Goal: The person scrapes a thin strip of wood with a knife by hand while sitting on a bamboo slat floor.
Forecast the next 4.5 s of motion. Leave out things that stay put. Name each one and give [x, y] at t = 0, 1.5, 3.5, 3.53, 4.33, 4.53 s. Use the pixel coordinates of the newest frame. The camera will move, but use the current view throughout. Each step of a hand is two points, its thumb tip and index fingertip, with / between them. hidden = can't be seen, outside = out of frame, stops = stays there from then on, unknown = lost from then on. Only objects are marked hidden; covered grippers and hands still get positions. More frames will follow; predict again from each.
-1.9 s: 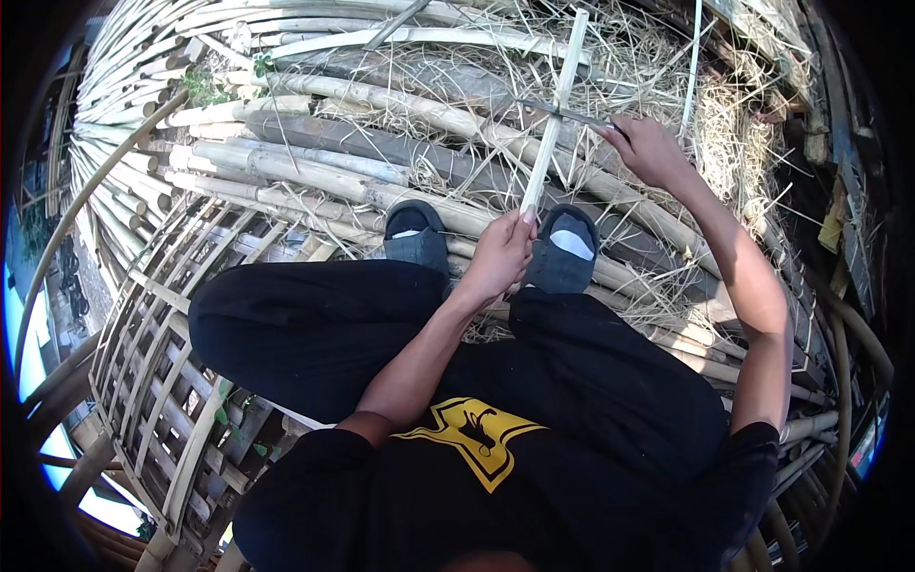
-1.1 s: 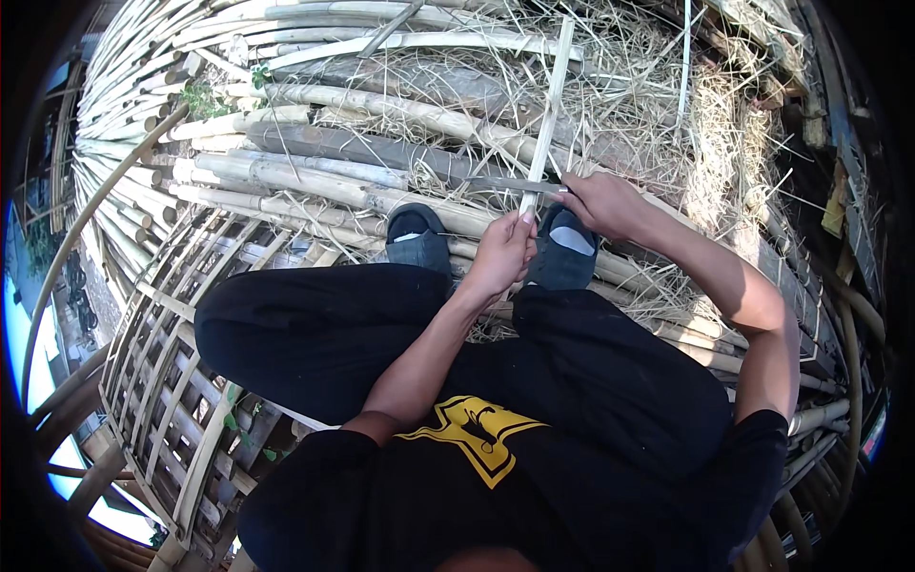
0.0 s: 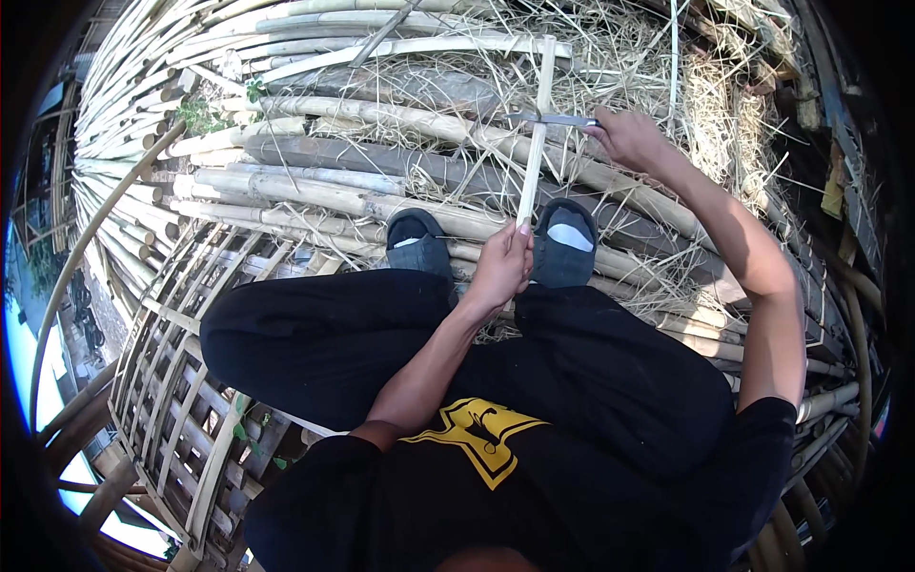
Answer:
thin pale bamboo strip: [535, 160] [531, 162] [559, 189] [556, 189] [501, 166] [500, 156]
knife with black handle: [568, 120] [549, 181] [604, 80] [595, 81] [527, 76] [527, 105]
left hand: [528, 225]/[531, 247] [526, 211]/[531, 235] [552, 217]/[551, 218] [550, 213]/[552, 214] [514, 173]/[531, 177] [513, 165]/[532, 175]
right hand: [587, 128]/[605, 123] [573, 186]/[584, 180] [573, 118]/[590, 139] [569, 119]/[586, 140] [531, 119]/[555, 143] [547, 132]/[575, 141]

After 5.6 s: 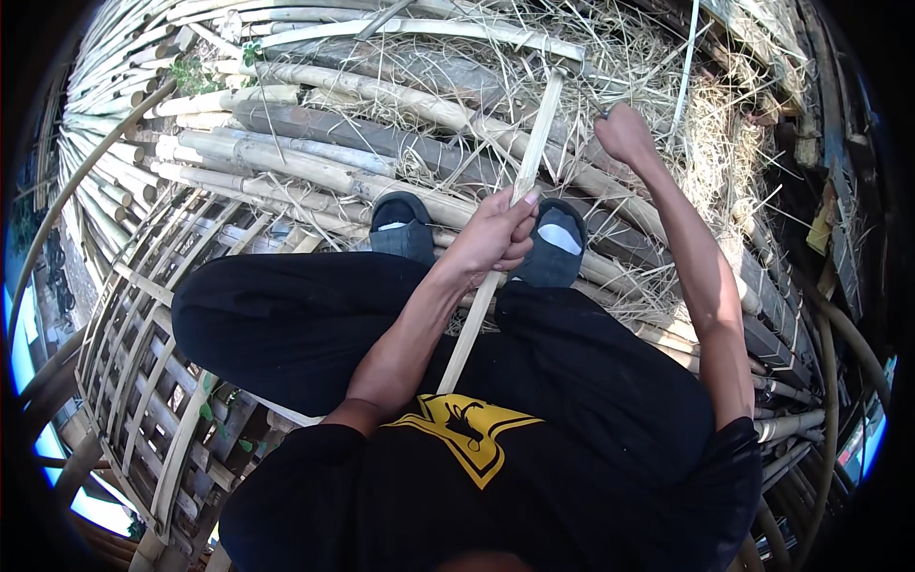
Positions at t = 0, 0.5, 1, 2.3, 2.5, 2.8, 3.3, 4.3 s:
thin pale bamboo strip: [519, 193] [509, 194] [501, 191] [507, 193] [511, 195] [505, 189] [496, 180] [501, 183]
knife with black handle: [596, 103] [529, 167] [527, 156] [519, 175] [615, 92] [587, 108] [538, 131] [540, 145]
left hand: [533, 192]/[531, 212] [521, 194]/[517, 208] [513, 187]/[502, 198] [508, 193]/[500, 196] [512, 204]/[500, 209] [510, 196]/[502, 207] [505, 194]/[495, 207] [503, 196]/[491, 205]
right hand: [600, 128]/[612, 134] [557, 177]/[571, 181] [562, 164]/[569, 161] [546, 182]/[562, 184] [624, 114]/[636, 131] [606, 126]/[622, 152] [593, 133]/[604, 143] [564, 150]/[584, 150]

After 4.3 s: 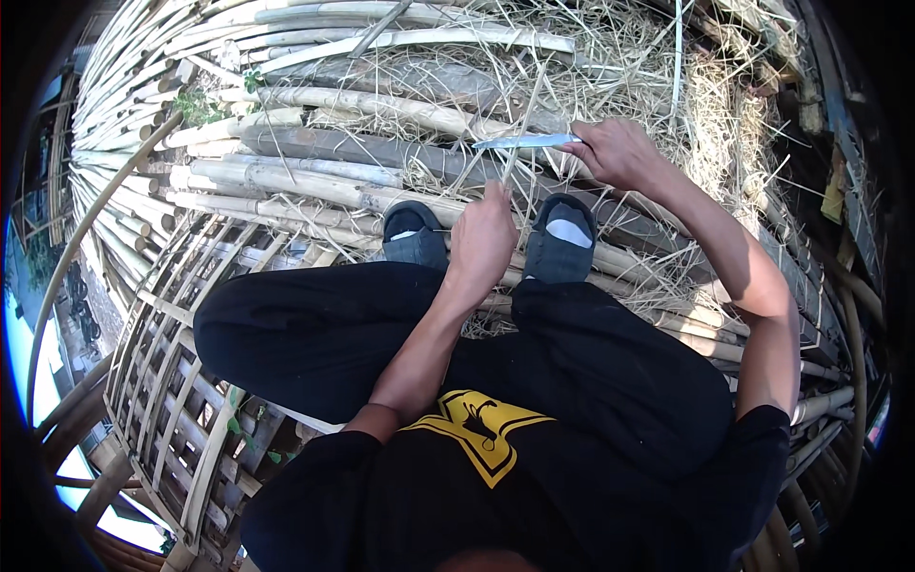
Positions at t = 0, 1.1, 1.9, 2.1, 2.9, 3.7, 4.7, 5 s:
knife with black handle: [540, 140] [530, 136] [540, 136] [565, 90] [529, 146] [518, 168] [624, 62] [516, 172]
left hand: [508, 195]/[497, 205] [510, 193]/[504, 207] [526, 189]/[524, 216] [527, 184]/[526, 209] [518, 188]/[515, 213] [514, 190]/[516, 213] [518, 194]/[517, 214] [509, 194]/[508, 207]
right hand: [564, 142]/[585, 140] [574, 121]/[589, 125] [568, 141]/[584, 144] [587, 97]/[605, 102] [568, 119]/[584, 123] [546, 182]/[560, 181] [640, 85]/[649, 111] [546, 184]/[563, 190]

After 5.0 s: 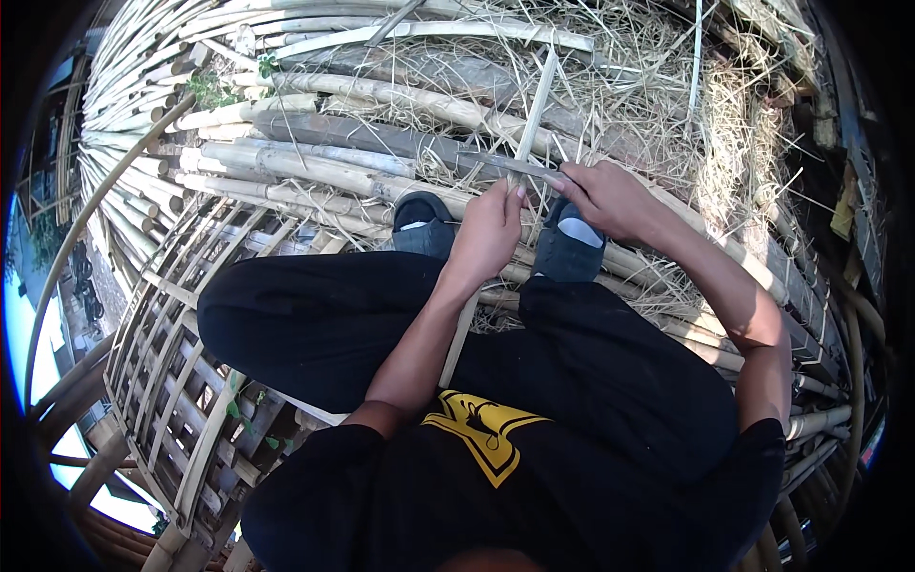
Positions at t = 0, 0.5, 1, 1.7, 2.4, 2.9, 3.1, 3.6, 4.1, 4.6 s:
knife with black handle: [529, 169] [649, 66] [531, 159] [553, 130] [528, 170] [568, 120] [542, 155] [740, 53] [559, 138] [776, 73]
right hand: [558, 183]/[575, 189] [656, 83]/[667, 102] [565, 171]/[582, 177] [584, 146]/[607, 161] [556, 180]/[576, 189] [602, 128]/[618, 150] [574, 162]/[591, 173] [737, 68]/[734, 90] [587, 145]/[605, 149] [769, 78]/[769, 100]

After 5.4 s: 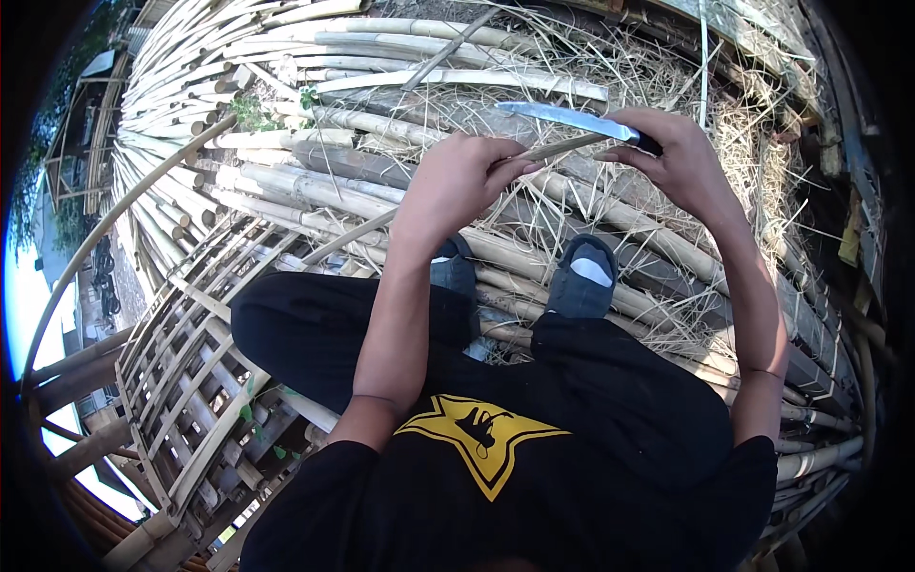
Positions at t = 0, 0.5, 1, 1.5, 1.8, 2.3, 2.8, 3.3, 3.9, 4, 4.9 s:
thin pale bamboo strip: [415, 204] [516, 111] [555, 145] [554, 177] [554, 177] [551, 167] [552, 163] [554, 164] [559, 167] [558, 167] [568, 179]
knife with black handle: [583, 122] [585, 149] [582, 175] [565, 200] [561, 204] [567, 185] [568, 165] [559, 187] [587, 173] stops
left hand: [528, 169]/[519, 165] [528, 188]/[496, 162] [577, 243]/[583, 231] [545, 222]/[555, 241] [541, 214]/[554, 237] [540, 206]/[545, 229] [537, 206]/[543, 230] [534, 205]/[538, 230] [542, 212]/[547, 235] [541, 212]/[547, 236] [551, 212]/[547, 250]
right hand: [613, 154]/[612, 123] [577, 192]/[582, 211] [563, 199]/[557, 216] [584, 223]/[595, 234] [582, 224]/[592, 233] [588, 195]/[601, 196] [586, 182]/[603, 209] [579, 202]/[593, 214] [596, 182]/[611, 210] [594, 183]/[608, 223] [606, 172]/[624, 174]

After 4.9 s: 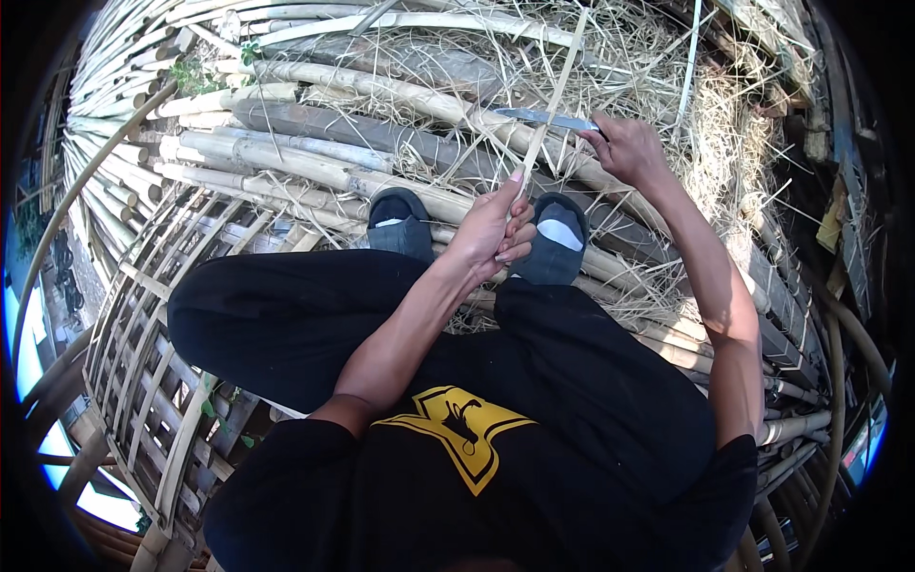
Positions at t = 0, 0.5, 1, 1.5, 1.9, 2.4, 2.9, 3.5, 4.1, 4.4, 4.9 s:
thin pale bamboo strip: [539, 136] [539, 135] [537, 125] [546, 126] [599, 144] [571, 157] [569, 177] [525, 163] [530, 158] stops
knife with black handle: [560, 122] [560, 125] [548, 112] [557, 117] [657, 68] [617, 87] [667, 78] [567, 106] [532, 173] [525, 174] [608, 78]
left hand: [518, 171]/[513, 215] [516, 177]/[511, 221] [520, 179]/[519, 223] [526, 186]/[524, 233] [555, 219]/[540, 267] [546, 204]/[546, 231] [548, 220]/[524, 240] [530, 208]/[518, 196] [530, 198]/[533, 208] [521, 200]/[518, 210] [526, 195]/[526, 211]
right hand: [581, 128]/[600, 131] [578, 139]/[596, 150] [565, 135]/[581, 157] [579, 136]/[589, 146] [666, 84]/[671, 102] [622, 121]/[644, 141] [672, 91]/[684, 111] [574, 140]/[589, 152] [550, 191]/[562, 193] [548, 191]/[562, 196] [625, 114]/[634, 138]

